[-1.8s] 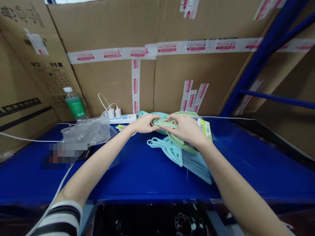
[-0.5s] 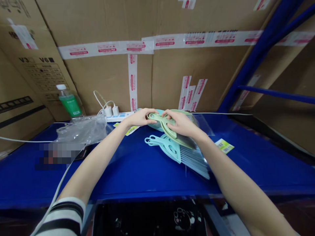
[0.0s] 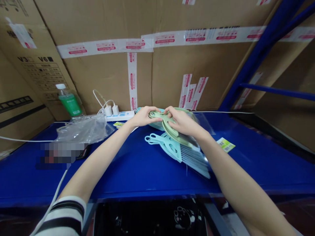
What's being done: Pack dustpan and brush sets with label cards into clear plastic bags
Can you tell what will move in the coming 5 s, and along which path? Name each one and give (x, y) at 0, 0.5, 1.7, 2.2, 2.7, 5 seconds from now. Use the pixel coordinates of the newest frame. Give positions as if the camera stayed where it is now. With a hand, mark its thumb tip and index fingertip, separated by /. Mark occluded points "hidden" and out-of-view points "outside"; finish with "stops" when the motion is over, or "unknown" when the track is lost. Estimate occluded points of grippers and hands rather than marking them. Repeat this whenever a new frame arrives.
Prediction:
green dustpan: (181, 132) (179, 124) hidden (156, 116) (160, 118) (160, 118)
green brush with grey bristles: (177, 130) (177, 128) (179, 137) stops
yellow-green label card: (225, 145) (225, 145) (225, 145) (219, 149) (220, 148) (131, 137)
right hand: (171, 122)/(164, 117) (171, 120)/(166, 113) (191, 128)/(191, 126) (213, 140)/(216, 133) (218, 142)/(217, 135) unknown

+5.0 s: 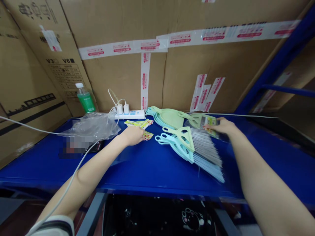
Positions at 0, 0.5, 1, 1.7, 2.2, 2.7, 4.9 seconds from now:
yellow-green label card: (143, 134) (141, 133) (141, 124) (140, 123) (140, 123) (141, 124) hidden
yellow-green label card: hidden hidden (209, 126) (209, 125) (209, 125) (194, 112) (140, 124)
left hand: (143, 138)/(141, 136) (146, 138)/(146, 142) (148, 125)/(146, 121) (136, 127)/(141, 125) (136, 128)/(140, 126) (136, 127)/(141, 125) (131, 129)/(132, 130)

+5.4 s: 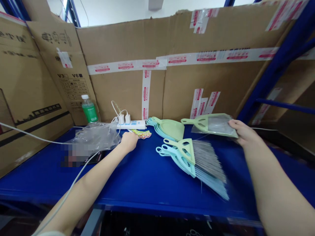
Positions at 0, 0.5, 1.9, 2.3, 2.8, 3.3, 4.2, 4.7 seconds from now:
green dustpan: hidden (181, 131) (163, 141) (168, 135) (167, 134) (165, 137) (164, 140) (165, 143)
green brush with grey bristles: hidden (175, 131) (158, 139) (164, 133) (164, 132) (161, 137) (160, 140) (160, 144)
yellow-green label card: (141, 134) hidden hidden hidden (135, 135) stops
clear plastic bag: hidden (181, 135) (162, 144) (148, 129) (98, 132) (96, 133) (93, 134) (94, 134)
left hand: (133, 139)/(134, 141) (154, 139)/(157, 124) (142, 148)/(153, 144) (132, 139)/(138, 138) (81, 139)/(87, 147) unknown

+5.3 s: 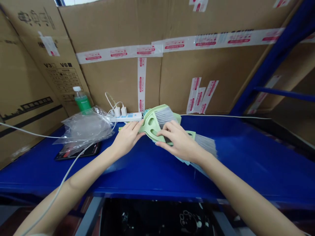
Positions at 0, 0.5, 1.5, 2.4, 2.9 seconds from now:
green brush with grey bristles: (195, 139) (195, 139) (195, 139) (195, 139) (195, 153)
green dustpan: (160, 121) (168, 112) (168, 119) stops
green brush with grey bristles: (158, 126) (190, 127) (195, 140) (192, 145) (190, 142)
stack of light blue brushes: (190, 161) (190, 161) (190, 161) (190, 161) (183, 157)
left hand: (144, 133)/(145, 121) (156, 113)/(158, 107) (154, 111)/(160, 112) (169, 145)/(170, 142) (169, 144)/(167, 140)
right hand: (157, 140)/(158, 139) (178, 120)/(181, 126) (184, 144)/(192, 145) (182, 155)/(195, 151) (181, 155)/(195, 149)

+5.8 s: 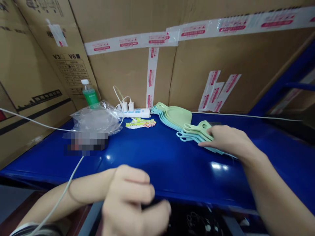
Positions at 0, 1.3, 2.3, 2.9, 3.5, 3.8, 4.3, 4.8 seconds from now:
green brush with grey bristles: (211, 130) (215, 135) (224, 136) (232, 137) (233, 136) (234, 141) (235, 139) (217, 140)
stack of light blue brushes: (209, 144) (213, 146) (222, 149) (228, 152) (231, 151) (233, 153) (229, 157) (207, 156)
left hand: (141, 213)/(163, 215) (161, 173)/(149, 169) stops
right hand: (199, 141)/(210, 142) (185, 141)/(190, 135) (193, 137)/(196, 132) (195, 139)/(198, 137) (199, 136)/(202, 134) (200, 137)/(198, 131) (193, 142)/(193, 141) (174, 136)/(170, 131)

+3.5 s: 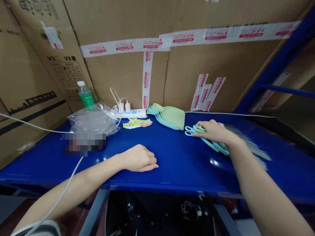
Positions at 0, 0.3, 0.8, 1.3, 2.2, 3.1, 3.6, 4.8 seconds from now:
green brush with grey bristles: (220, 132) (221, 136) (222, 134) (206, 136) (205, 142) (211, 137) stops
stack of light blue brushes: (219, 146) (221, 147) (217, 150) (199, 150) stops
right hand: (192, 133)/(194, 131) (192, 134)/(191, 129) (187, 139)/(186, 138) (170, 134)/(166, 130) (183, 136)/(182, 127) (155, 139)/(155, 139) (155, 142)/(157, 144) (154, 144)/(154, 148)

